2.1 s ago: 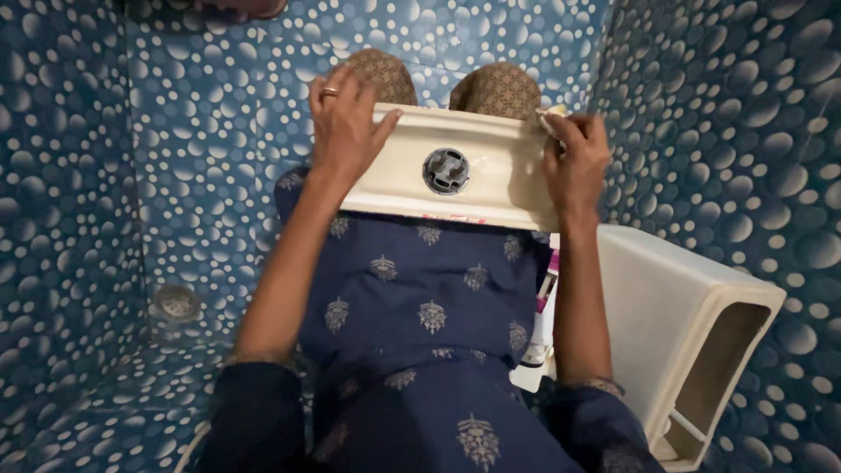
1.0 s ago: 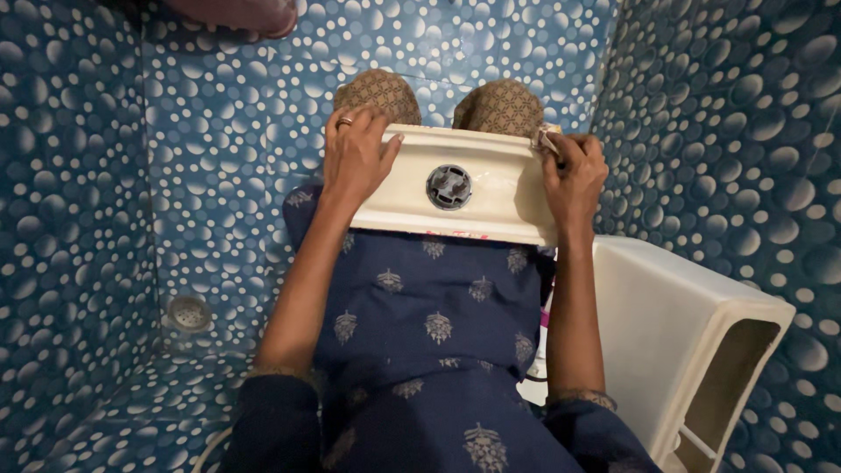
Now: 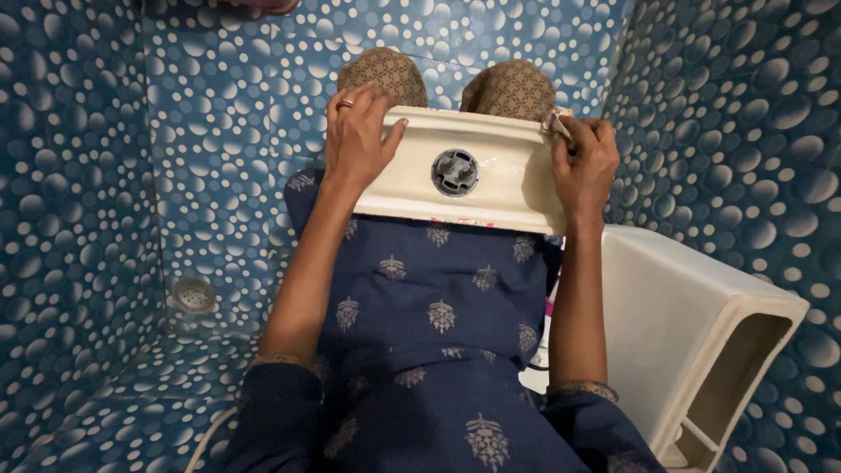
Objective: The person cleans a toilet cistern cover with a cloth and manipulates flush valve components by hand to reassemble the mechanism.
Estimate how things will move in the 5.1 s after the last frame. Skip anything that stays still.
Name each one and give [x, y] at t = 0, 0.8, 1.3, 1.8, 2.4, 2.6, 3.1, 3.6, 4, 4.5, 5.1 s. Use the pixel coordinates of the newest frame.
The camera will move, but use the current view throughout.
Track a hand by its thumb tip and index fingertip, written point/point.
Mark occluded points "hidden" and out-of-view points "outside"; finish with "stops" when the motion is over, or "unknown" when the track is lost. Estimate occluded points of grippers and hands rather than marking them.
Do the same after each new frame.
cream cistern lid: [455, 171] [454, 169] [454, 170] [454, 170] [454, 169] [454, 169] [454, 168] [460, 167] [457, 178] [465, 171] [485, 113]
small crumpled cloth: [557, 124] [556, 121] [556, 122] [557, 123] [555, 123] [555, 124] [555, 123] [582, 119] hidden hidden hidden
left hand: [400, 122]/[392, 102] [400, 122]/[392, 101] [400, 121]/[392, 101] [401, 122]/[393, 102] [401, 120]/[393, 100] [402, 120]/[393, 100] [402, 120]/[394, 98] [422, 125]/[417, 104] [384, 161]/[395, 146] [364, 132]/[349, 136] [362, 77]/[362, 58]
right hand: [563, 136]/[565, 118] [561, 134]/[564, 115] [560, 135]/[563, 117] [562, 135]/[564, 117] [561, 136]/[563, 117] [560, 135]/[563, 116] [561, 135]/[564, 115] [576, 133]/[589, 124] [530, 189]/[548, 170] [569, 197]/[574, 183] [605, 129]/[612, 115]

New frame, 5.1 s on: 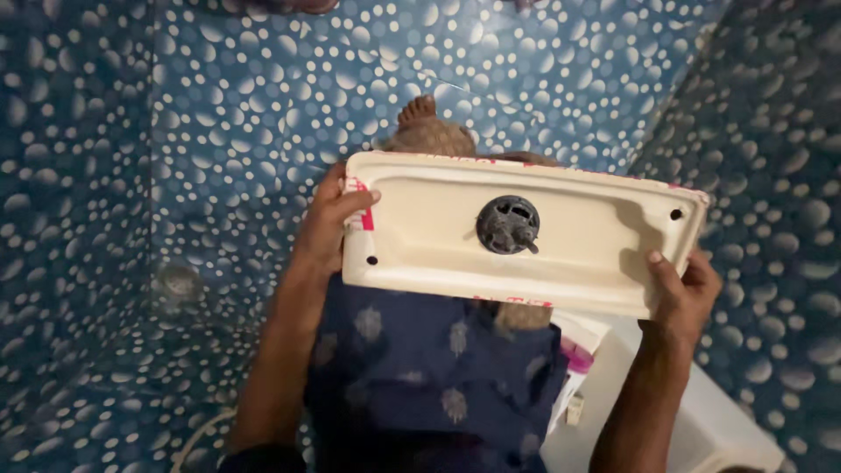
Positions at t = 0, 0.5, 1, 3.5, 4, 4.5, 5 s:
cream cistern lid: [515, 233] [511, 176] [511, 141] [463, 94] [444, 83] [431, 87] [421, 91]
left hand: [374, 195]/[377, 162] [366, 138]/[366, 114] [392, 127]/[398, 111] [419, 155]/[400, 124] [419, 138]/[398, 108] [420, 132]/[396, 100] [419, 131]/[392, 102]
right hand: [654, 257]/[664, 238] [656, 198]/[653, 185] [642, 150]/[640, 138] unknown

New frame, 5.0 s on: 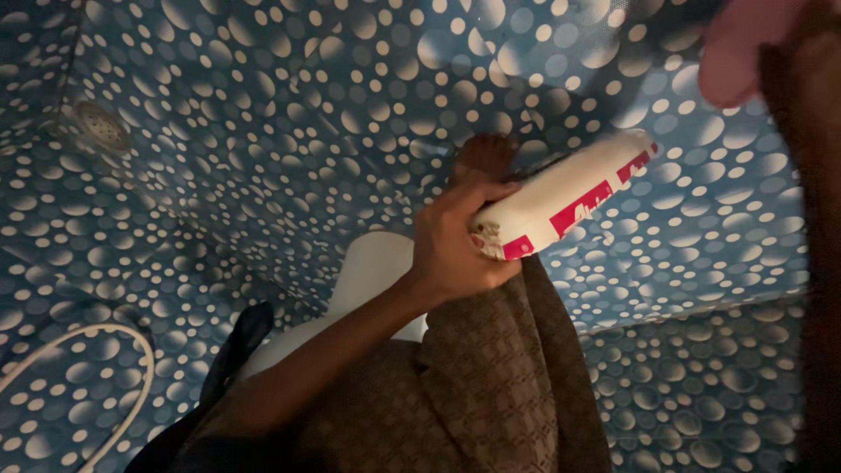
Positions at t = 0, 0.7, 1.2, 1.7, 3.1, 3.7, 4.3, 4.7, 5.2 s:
cream cistern lid: [562, 197] [561, 199] [573, 205] [605, 197] [638, 361] [504, 408] [470, 416] [430, 460] outside
small crumpled cloth: [486, 238] [489, 237] [493, 240] hidden hidden [367, 338] [348, 358] outside outside
pink plastic mug: [749, 46] [638, 63] [815, 43] outside outside outside outside outside hidden
left hand: [523, 245]/[513, 186] [524, 242]/[514, 185] [526, 246]/[522, 187] [523, 246]/[518, 187] [480, 357]/[506, 292] [407, 361]/[393, 345] [378, 378]/[370, 353] outside outside
right hand: [713, 54]/[743, 45] [693, 90]/[723, 46] [638, 62]/[659, 13] [793, 205]/outside [784, 342]/[761, 308] [667, 420]/[647, 390] [628, 422]/[603, 407] outside outside

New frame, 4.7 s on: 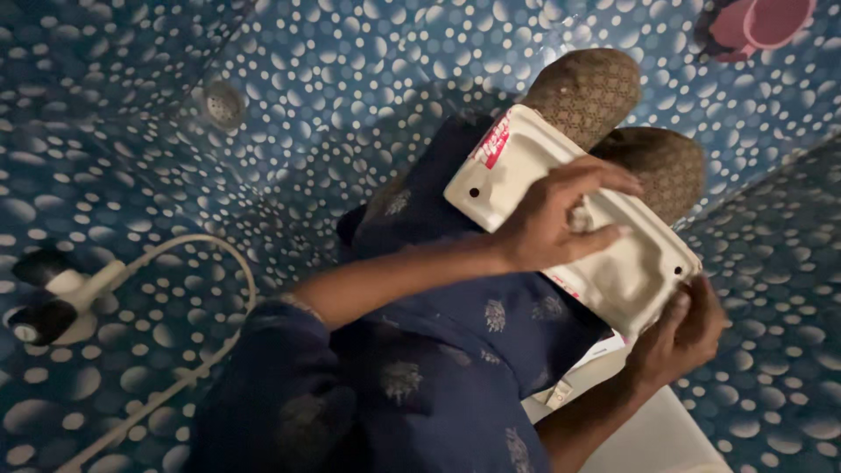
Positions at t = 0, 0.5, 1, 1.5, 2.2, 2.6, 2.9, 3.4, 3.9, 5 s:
cream cistern lid: [573, 223] [605, 229] [647, 295] [651, 305] [662, 214] stops
small crumpled cloth: [578, 217] [600, 265] [630, 400] hidden hidden hidden [796, 427] [776, 366] [762, 355] [745, 247]
white and pink flush valve: [598, 352] [598, 352] [598, 352] [587, 400] outside [799, 422] [782, 388] [763, 327] [741, 339] [743, 11]
left hand: [620, 231]/[632, 191] [624, 265]/[629, 220] [630, 256]/[645, 237] [628, 267]/[644, 252] [669, 304]/[692, 286] [715, 407]/[772, 345] [697, 346]/[727, 302] [700, 295]/[706, 274] [684, 303]/[685, 282] outside
right hand: [678, 291]/[692, 281] [608, 287]/[614, 277] [627, 395]/[635, 405] [570, 386]/[586, 404] outside [747, 421]/[807, 445] [745, 386]/[802, 394] [743, 337]/[780, 347] [743, 360]/[762, 342] [765, 264]/[784, 247]

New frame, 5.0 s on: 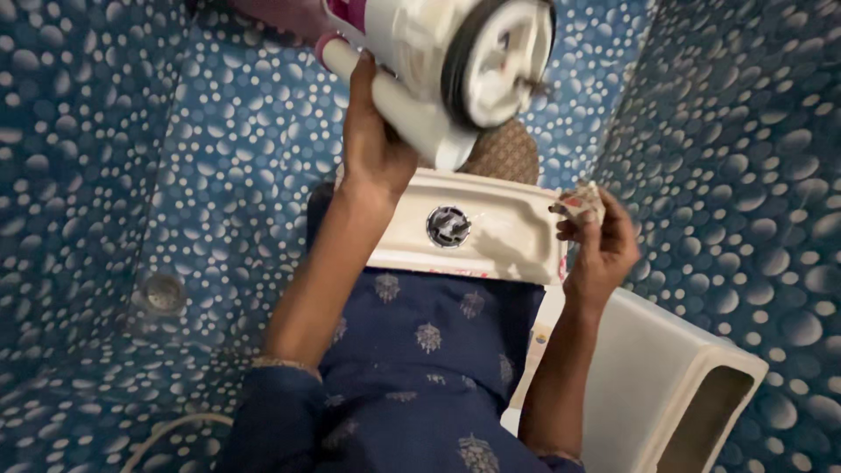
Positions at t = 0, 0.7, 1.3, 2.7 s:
small crumpled cloth: [581, 202] [616, 188] [635, 74] [525, 331]
white and pink flush valve: [427, 59] [508, 115] [511, 137] [494, 119]
left hand: [366, 57]/[399, 36] [486, 150]/[443, 115] [485, 172]/[462, 132] [465, 131]/[469, 119]
right hand: [593, 210]/[601, 189] [641, 197]/[642, 181] [678, 102]/[674, 98] [586, 373]/[597, 374]

